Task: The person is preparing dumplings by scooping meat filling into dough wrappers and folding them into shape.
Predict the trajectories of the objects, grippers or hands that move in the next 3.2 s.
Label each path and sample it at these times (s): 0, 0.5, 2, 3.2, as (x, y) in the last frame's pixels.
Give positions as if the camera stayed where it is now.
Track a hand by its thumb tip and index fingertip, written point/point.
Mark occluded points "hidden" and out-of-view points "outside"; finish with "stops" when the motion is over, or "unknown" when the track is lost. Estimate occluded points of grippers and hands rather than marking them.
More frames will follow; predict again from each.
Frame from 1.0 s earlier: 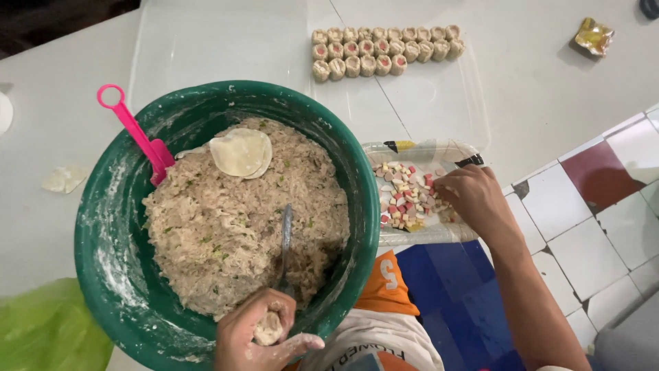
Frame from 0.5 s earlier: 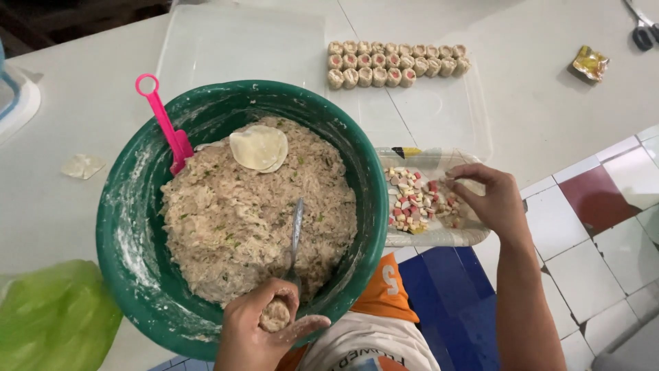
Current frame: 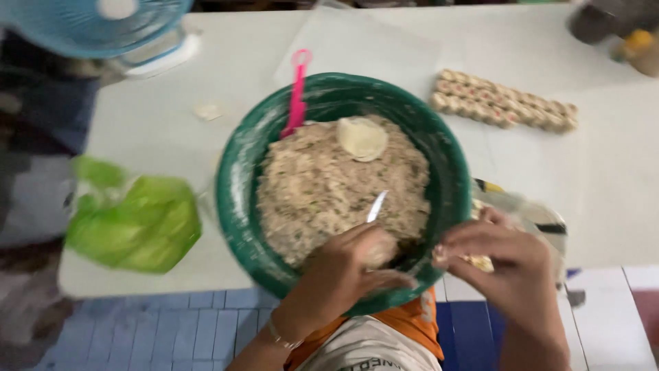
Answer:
filled round dumpling: (377, 251) (368, 255) (359, 267) (332, 252)
small pale diced topping piece: (440, 253) (378, 264) hidden (331, 251)
left hand: (414, 287)/(394, 249) (391, 271)/(386, 251) (386, 272)/(381, 265) (375, 282)/(367, 253)
right hand: (437, 263)/(441, 259) (379, 276)/(381, 274) (367, 322)/(361, 272) (440, 283)/(424, 240)

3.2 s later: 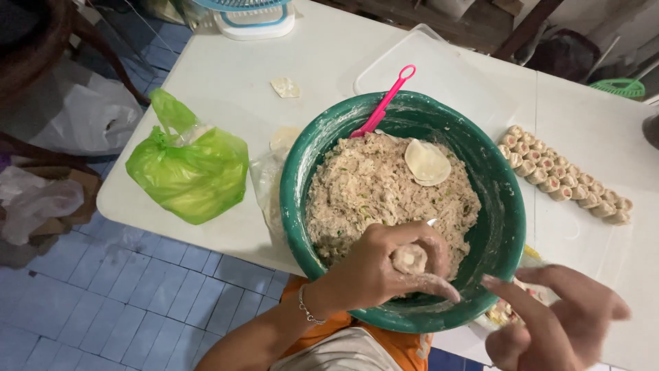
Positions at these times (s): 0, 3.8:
filled round dumpling: (410, 260) (572, 193)
left hand: (452, 302)/(445, 272) (270, 259)/(278, 259)
right hand: (518, 324)/(496, 278) (559, 199)/(574, 187)

